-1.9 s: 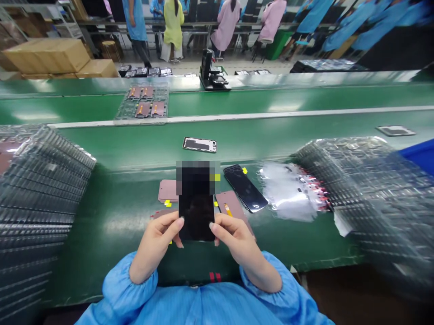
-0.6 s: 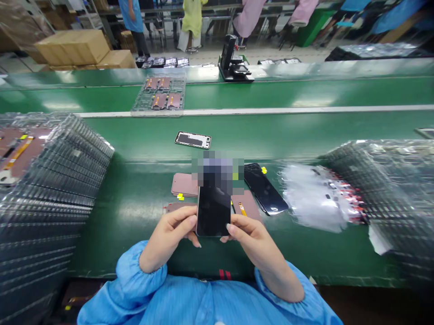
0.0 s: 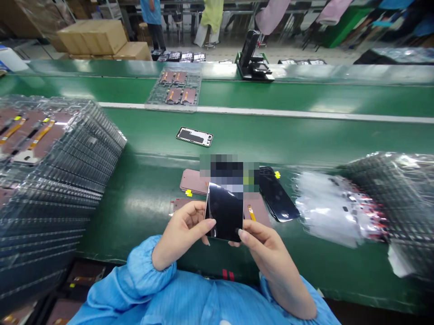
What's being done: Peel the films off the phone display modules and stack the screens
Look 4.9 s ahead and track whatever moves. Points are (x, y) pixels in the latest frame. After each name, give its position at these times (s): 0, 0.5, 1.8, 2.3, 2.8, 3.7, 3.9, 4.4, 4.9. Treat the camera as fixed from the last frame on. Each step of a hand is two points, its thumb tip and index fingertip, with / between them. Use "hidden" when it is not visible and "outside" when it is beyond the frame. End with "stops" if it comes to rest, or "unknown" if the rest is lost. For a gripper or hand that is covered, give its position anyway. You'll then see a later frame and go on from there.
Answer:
black phone with fitted screen: (225, 202) (225, 201) (227, 191) (238, 186) (235, 191) (231, 192) (228, 190) (226, 194) (224, 194)
white and black phone frame: (195, 136) (195, 136) (195, 136) (195, 136) (151, 130) (135, 187) stops
left hand: (217, 220)/(215, 211) (218, 223)/(215, 210) (216, 223)/(211, 232) (192, 171)/(190, 162) (164, 131)/(163, 125) (209, 211)/(218, 213) (223, 221)/(228, 221) (214, 241)/(215, 237) (213, 224)/(208, 230)
right hand: (239, 232)/(231, 235) (238, 232)/(234, 240) (240, 224)/(232, 213) (252, 215)/(241, 203) (251, 216)/(239, 208) (245, 216)/(232, 210) (244, 219)/(232, 208) unknown

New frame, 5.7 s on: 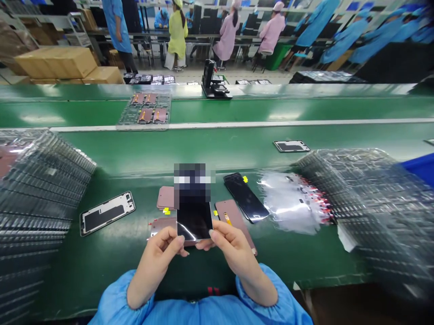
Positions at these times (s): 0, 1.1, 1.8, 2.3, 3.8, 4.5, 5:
black phone with fitted screen: (194, 206) (184, 221) (182, 224) (182, 224) (191, 208) (195, 203) (196, 205)
left hand: (185, 236)/(182, 248) (184, 220)/(185, 217) (183, 227)/(181, 221) (187, 238)/(181, 230) (187, 243)/(189, 242) (188, 245)/(184, 260) (182, 242)/(185, 254)
right hand: (210, 232)/(198, 225) (207, 247)/(196, 237) (210, 252)/(194, 240) (207, 254)/(192, 249) (205, 240)/(199, 226) (209, 240)/(201, 231) (216, 234)/(206, 225)

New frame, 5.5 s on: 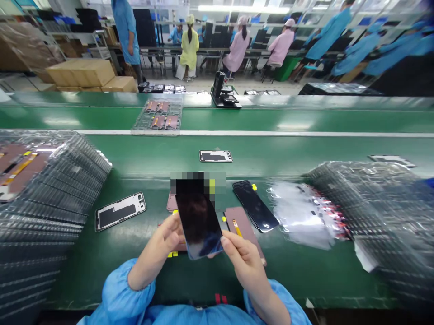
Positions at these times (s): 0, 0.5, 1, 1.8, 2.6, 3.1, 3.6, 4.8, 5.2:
black phone with fitted screen: (199, 217) (151, 160) (108, 160) (108, 160) (108, 160) (108, 160) (108, 160) hidden hidden
white and black phone frame: (216, 156) (216, 156) (216, 156) (189, 194) (206, 258) (202, 254) (201, 253) (201, 246) (201, 247)
pink-backed display module: (173, 200) (173, 200) (187, 196) (275, 214) (224, 238) (216, 249) (212, 245) (197, 249) (197, 250)
left hand: (178, 230)/(193, 215) (145, 151)/(146, 149) (183, 149)/(182, 144) (170, 188)/(167, 169) (186, 261)/(192, 207) (189, 254)/(190, 206) (188, 251)/(190, 205) (197, 260)/(196, 207) (199, 257)/(197, 207)
right hand: (220, 238)/(207, 245) (207, 232)/(201, 222) (193, 211)/(182, 202) (278, 208)/(244, 203) (218, 257)/(215, 222) (217, 264)/(213, 229) (217, 260)/(214, 228) (208, 267)/(206, 233) (208, 268)/(206, 234)

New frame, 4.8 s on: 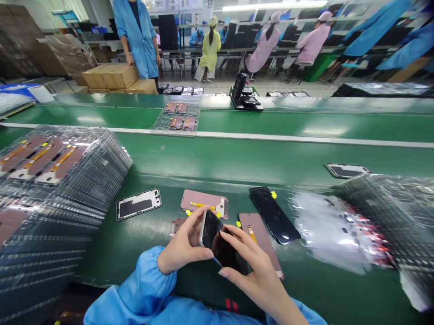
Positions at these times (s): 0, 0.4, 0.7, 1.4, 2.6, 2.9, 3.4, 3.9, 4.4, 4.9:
white and black phone frame: (219, 244) (219, 244) (219, 245) (224, 247) (225, 214) (232, 206) (218, 207) (179, 181) (134, 151) (134, 151)
pink-backed display module: (223, 242) (223, 242) (223, 243) (227, 245) (225, 214) (233, 206) (219, 207) (178, 180) (134, 151) (134, 151)
pink-backed display module: (204, 203) (204, 203) (204, 203) (204, 203) (204, 203) (204, 203) (204, 203) (204, 203) (203, 206) (259, 224)
left hand: (213, 257)/(213, 206) (215, 255)/(214, 207) (215, 253)/(213, 207) (213, 266)/(213, 210) (203, 216)/(217, 216) (220, 242)/(211, 253) (205, 190)/(210, 191) unknown
right hand: (221, 267)/(221, 234) (221, 268)/(221, 235) (220, 270)/(221, 234) (222, 272)/(221, 238) (241, 240)/(227, 235) (245, 235)/(233, 228) (234, 221)/(219, 220) (207, 214)/(201, 203) (210, 209)/(199, 205) (265, 208)/(237, 204)

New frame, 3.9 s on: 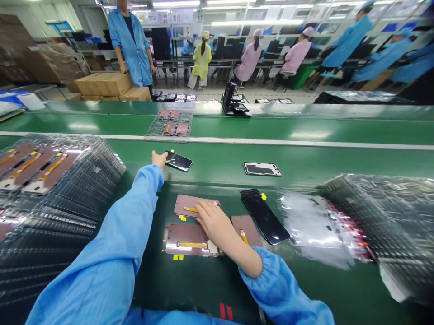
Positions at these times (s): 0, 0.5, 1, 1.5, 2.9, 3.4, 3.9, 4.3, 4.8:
white and black phone frame: (133, 211) (132, 212) (124, 209) (203, 253) (207, 252) (207, 253) (210, 253) (210, 251) (209, 234)
white and black phone frame: (167, 186) (125, 160) (125, 160) (125, 160) (125, 160) (125, 160) (125, 160) (125, 160) hidden
pink-backed display module: (167, 186) (125, 160) (125, 160) (125, 160) (125, 160) (125, 160) (125, 160) (125, 160) hidden
pink-backed display module: (197, 208) (197, 210) (245, 224) (237, 248) (211, 250) (210, 251) (213, 251) (212, 249) (209, 233)
right hand: (201, 218)/(194, 208) (203, 213)/(192, 210) (252, 210)/(228, 208) (229, 268)/(226, 226) (210, 276)/(207, 239) (211, 278)/(208, 241) (212, 280)/(206, 243) (209, 281)/(203, 241) (203, 250)/(206, 216)

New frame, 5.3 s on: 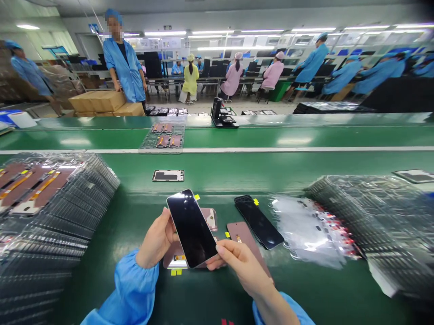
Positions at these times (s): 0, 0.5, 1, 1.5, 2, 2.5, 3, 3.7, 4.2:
white and black phone frame: hidden (209, 210) (200, 208) (179, 203) (217, 174) (202, 175) stops
white and black phone frame: (168, 175) (168, 175) (168, 175) (168, 175) (138, 177) (145, 169) (145, 183) (205, 260) (203, 261)
pink-backed display module: hidden (209, 210) (200, 208) (179, 203) (217, 173) (202, 175) stops
pink-backed display module: (208, 218) (208, 218) (208, 218) (208, 218) (208, 218) (189, 218) (209, 220) (223, 245) (219, 251)
left hand: (172, 207)/(191, 208) (202, 249)/(196, 266) (198, 246)/(203, 264) (202, 231)/(204, 245) (145, 171)/(142, 165) (144, 171)/(139, 164) (135, 179)/(123, 170) (185, 257)/(190, 218) (193, 262)/(195, 220)
right hand: (216, 243)/(211, 254) (224, 240)/(218, 248) (222, 239)/(219, 246) (217, 227)/(216, 229) (237, 172)/(237, 172) (192, 229)/(185, 222) (222, 209)/(211, 201) (222, 266)/(215, 231) (218, 274)/(211, 239)

